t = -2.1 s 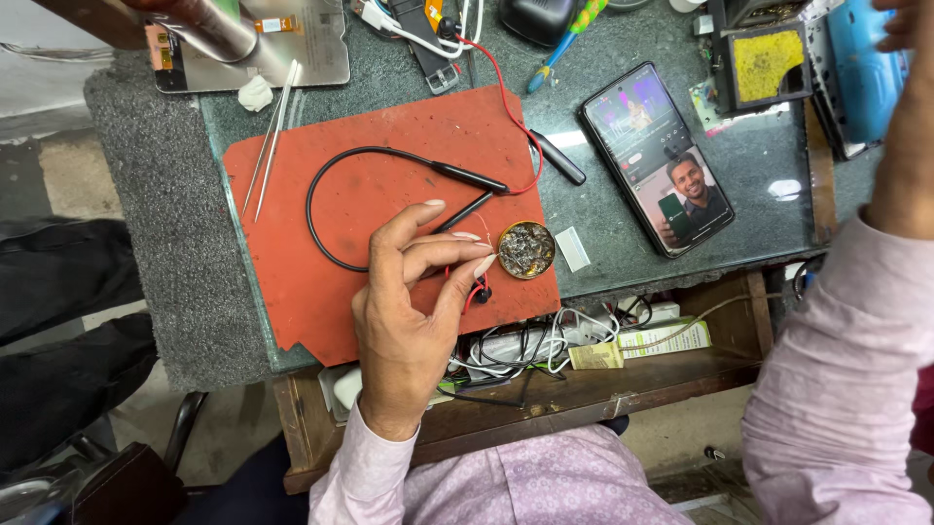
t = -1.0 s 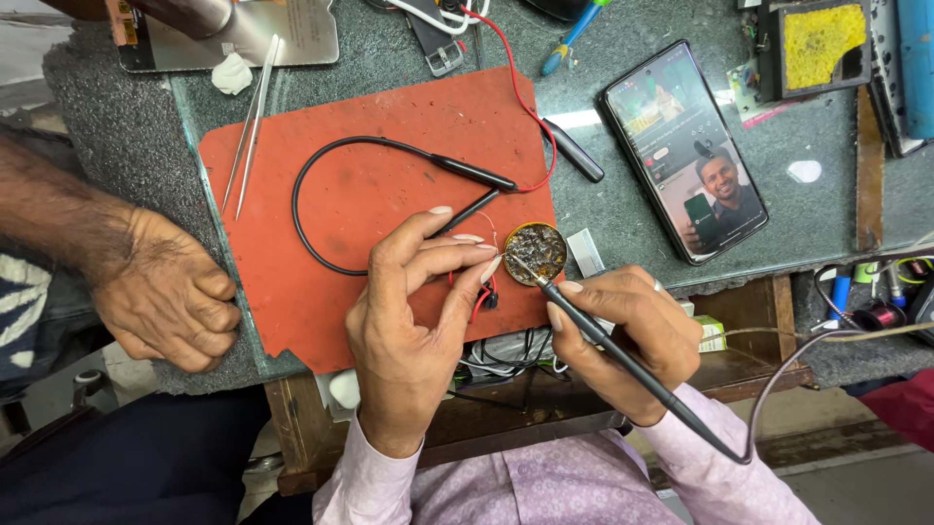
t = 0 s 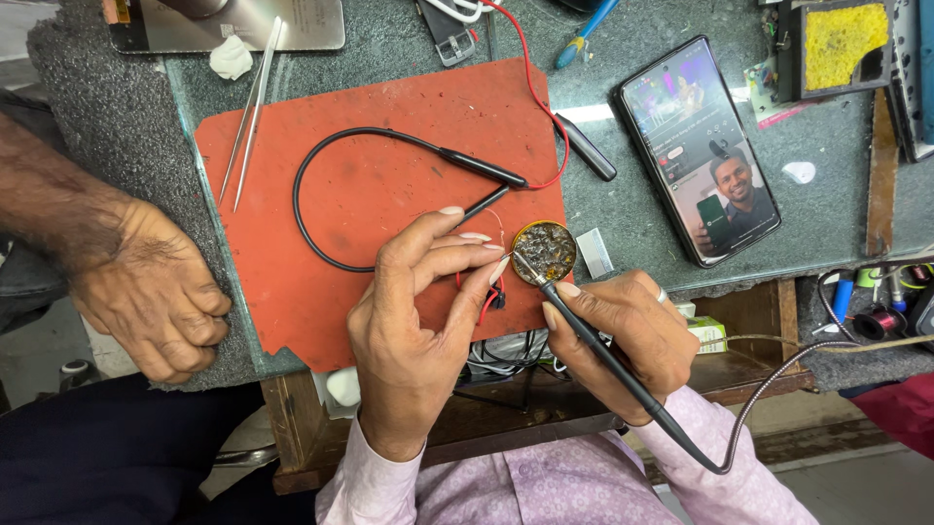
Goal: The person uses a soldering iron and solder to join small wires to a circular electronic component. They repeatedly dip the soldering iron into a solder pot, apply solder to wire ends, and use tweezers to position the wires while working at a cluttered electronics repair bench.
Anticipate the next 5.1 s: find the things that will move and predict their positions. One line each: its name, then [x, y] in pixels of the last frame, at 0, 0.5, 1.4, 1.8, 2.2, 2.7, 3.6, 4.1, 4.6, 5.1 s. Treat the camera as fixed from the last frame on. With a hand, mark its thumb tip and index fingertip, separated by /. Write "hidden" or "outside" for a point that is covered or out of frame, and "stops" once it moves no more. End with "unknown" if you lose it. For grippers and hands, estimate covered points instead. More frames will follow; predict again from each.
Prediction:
black soldering iron: [613, 365] [611, 364] [616, 363] [610, 361] [609, 362] [617, 361] [613, 305] [628, 306] [648, 298] [652, 288]
round yellow solder tin: [543, 254] [543, 254] [543, 254] [543, 254] [543, 254] [543, 254] [542, 231] [543, 232] [549, 235] [551, 234]
left hand: [492, 262]/[446, 212] [492, 263]/[447, 215] [495, 262]/[450, 210] [495, 262]/[454, 213] [496, 263]/[453, 212] [493, 264]/[450, 212] [497, 263]/[497, 223] [508, 265]/[513, 204] [514, 264]/[521, 213] [514, 263]/[521, 212]
right hand: [548, 311]/[567, 287] [546, 310]/[565, 286] [550, 308]/[570, 287] [545, 308]/[567, 285] [545, 309]/[567, 285] [558, 302]/[579, 278] [552, 265]/[565, 223] [561, 261]/[583, 232] [584, 260]/[606, 231] [583, 243]/[618, 212]

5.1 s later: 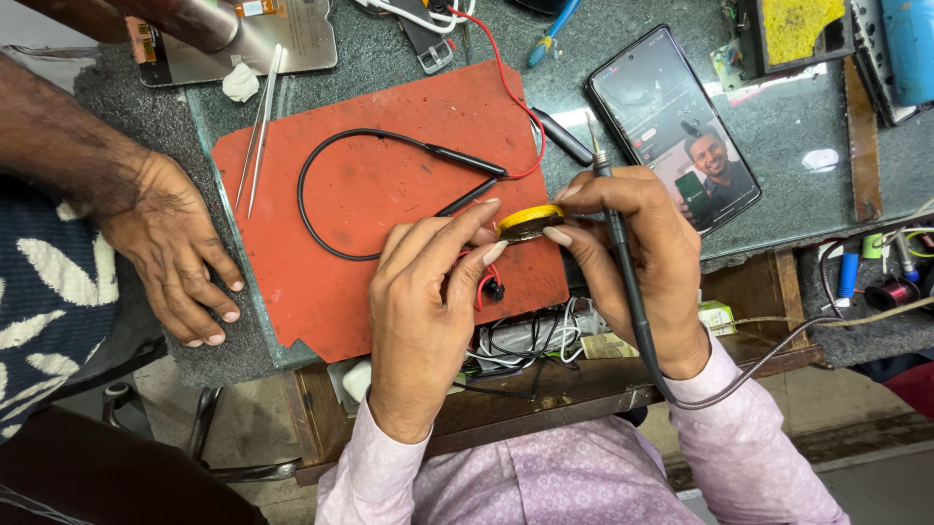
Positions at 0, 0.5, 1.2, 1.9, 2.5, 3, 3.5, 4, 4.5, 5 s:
black soldering iron: [623, 262] [619, 268] [637, 265] [639, 341] [632, 334] [631, 337] [624, 339] [606, 347] stops
red wire with black earbud: [489, 281] [493, 279] [507, 271] stops
right hand: [558, 227]/[582, 194] [550, 232]/[573, 193] [586, 229]/[606, 188] [574, 281]/[581, 261] [567, 278]/[580, 263] [566, 274]/[574, 269] [560, 274]/[569, 271] [548, 286]/[559, 274] stops

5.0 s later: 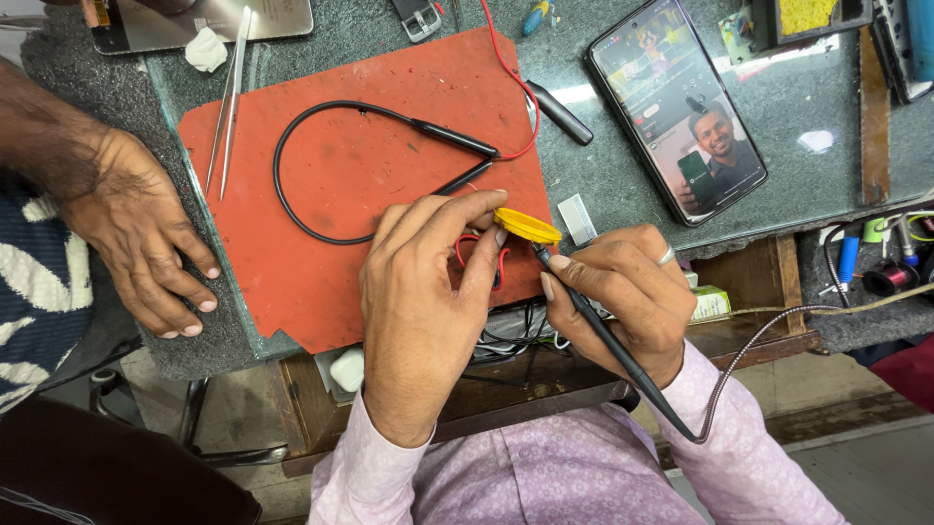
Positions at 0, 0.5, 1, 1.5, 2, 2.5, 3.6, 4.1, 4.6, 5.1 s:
black soldering iron: [607, 340] [608, 339] [612, 343] [637, 333] [640, 332] [626, 335] [625, 336] [626, 340] stops
right hand: [548, 270]/[559, 261] [549, 269]/[559, 263] [552, 271]/[564, 265] [572, 268]/[589, 262] [572, 270]/[586, 264] [559, 268]/[569, 263] [559, 269]/[567, 261] [565, 272]/[575, 269] stops

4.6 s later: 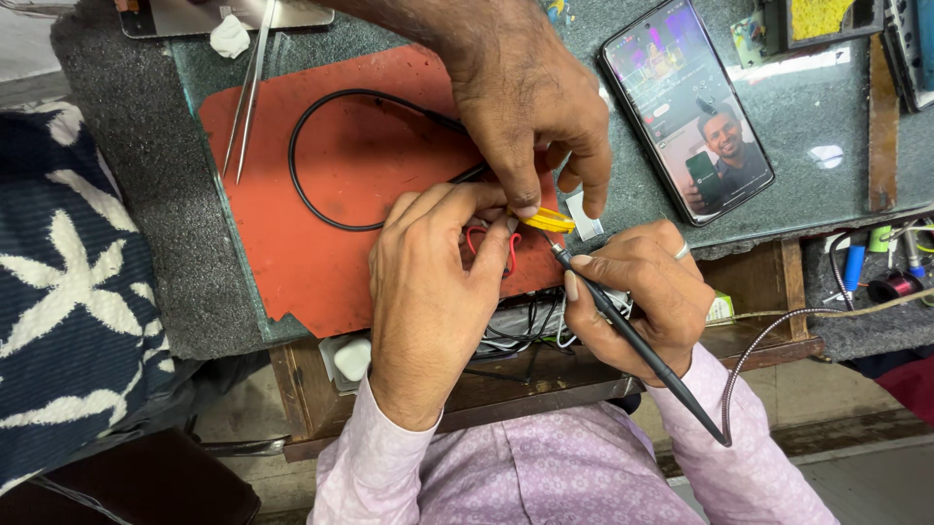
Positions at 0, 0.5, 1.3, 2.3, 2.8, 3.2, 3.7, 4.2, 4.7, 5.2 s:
red wire with black earbud: [512, 251] [508, 255] [507, 269] [506, 268] [508, 269] [507, 270] [507, 269] [506, 268] [507, 270] [487, 278]
left hand: [508, 221]/[503, 199] [509, 219]/[505, 200] [508, 231]/[486, 182] [508, 233]/[486, 183] [507, 233]/[485, 184] [506, 234]/[484, 185] [505, 235]/[486, 185] [505, 235]/[482, 183] [507, 237]/[484, 186] [483, 250]/[465, 210]
right hand: [572, 266]/[582, 263] [574, 266]/[582, 264] [562, 266]/[574, 256] [559, 267]/[572, 257] [557, 265]/[570, 255] [557, 265]/[571, 255] [557, 267]/[571, 256] [556, 269]/[570, 258] [559, 269]/[572, 259] [573, 287]/[588, 275]

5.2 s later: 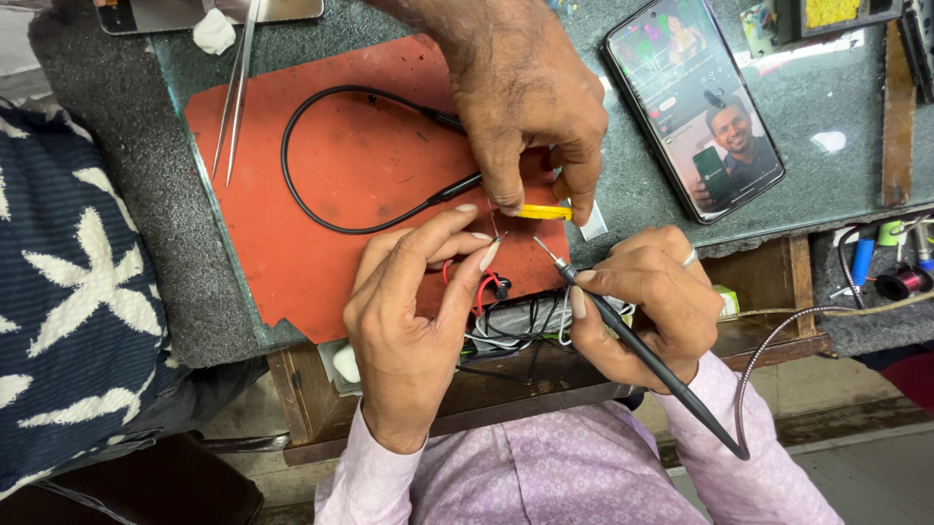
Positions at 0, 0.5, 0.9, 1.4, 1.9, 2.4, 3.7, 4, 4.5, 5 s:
black soldering iron: [638, 347] [644, 365] [665, 379] [663, 358] [673, 346] [676, 337] [577, 269] [579, 266] stops
red wire with black earbud: [489, 281] [483, 264] [478, 255] [488, 261] [503, 261] [512, 259] [482, 263] stops
left hand: [484, 251]/[465, 210] [456, 245]/[451, 222] [447, 215]/[443, 190] [477, 218]/[475, 180] [500, 212]/[497, 163] [505, 203]/[504, 144] [459, 242]/[412, 169] [454, 242]/[409, 164] [458, 236]/[430, 159] [467, 246]/[436, 155]
right hand: [576, 288]/[592, 276] [597, 303]/[615, 297] [616, 365]/[680, 342] [586, 330]/[621, 311] [598, 308]/[634, 301] [597, 309]/[635, 301] [498, 225]/[535, 231] [499, 222]/[536, 227] [499, 224]/[541, 232] [504, 225]/[543, 234]

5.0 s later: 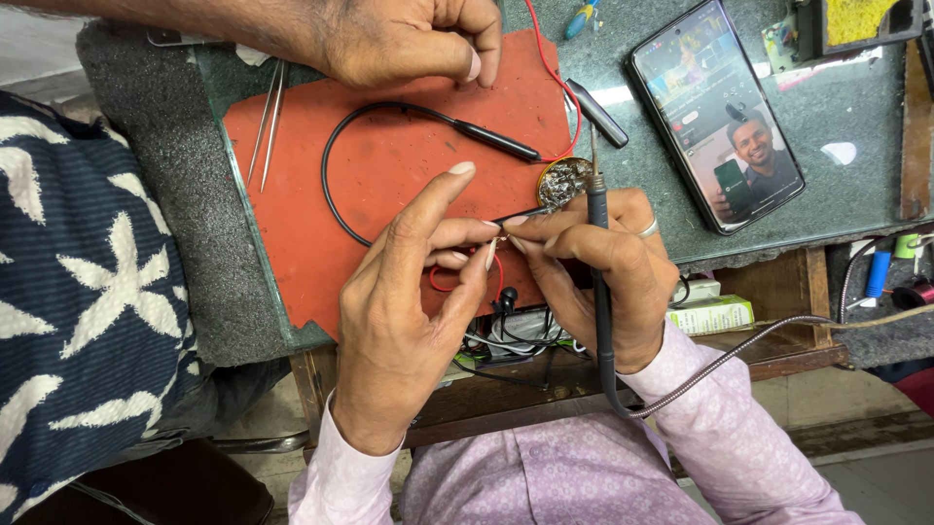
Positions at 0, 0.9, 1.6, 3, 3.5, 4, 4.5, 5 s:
black soldering iron: [601, 277] [606, 276] [640, 273] [652, 258] [645, 254] [653, 256] [646, 240] [638, 204]
round yellow solder tin: [566, 185] [566, 185] [566, 185] [566, 185] [566, 185] [566, 185] [571, 186] [550, 173]
red wire with black earbud: [498, 273] [499, 270] [520, 271] [534, 267] [538, 262] [531, 262] [530, 260] [512, 266]
left hand: [484, 254]/[457, 166] [488, 261]/[463, 191] [507, 245]/[471, 177] [549, 236]/[562, 179] [550, 235]/[550, 175] [532, 235]/[515, 165] [524, 233]/[519, 176] [494, 240]/[480, 186]
right hand: [520, 234]/[560, 244] [523, 233]/[565, 243] [553, 229]/[591, 224] [576, 217]/[621, 220] [586, 214]/[617, 219] [593, 201]/[627, 205] [589, 216]/[614, 180] [567, 200]/[607, 165]

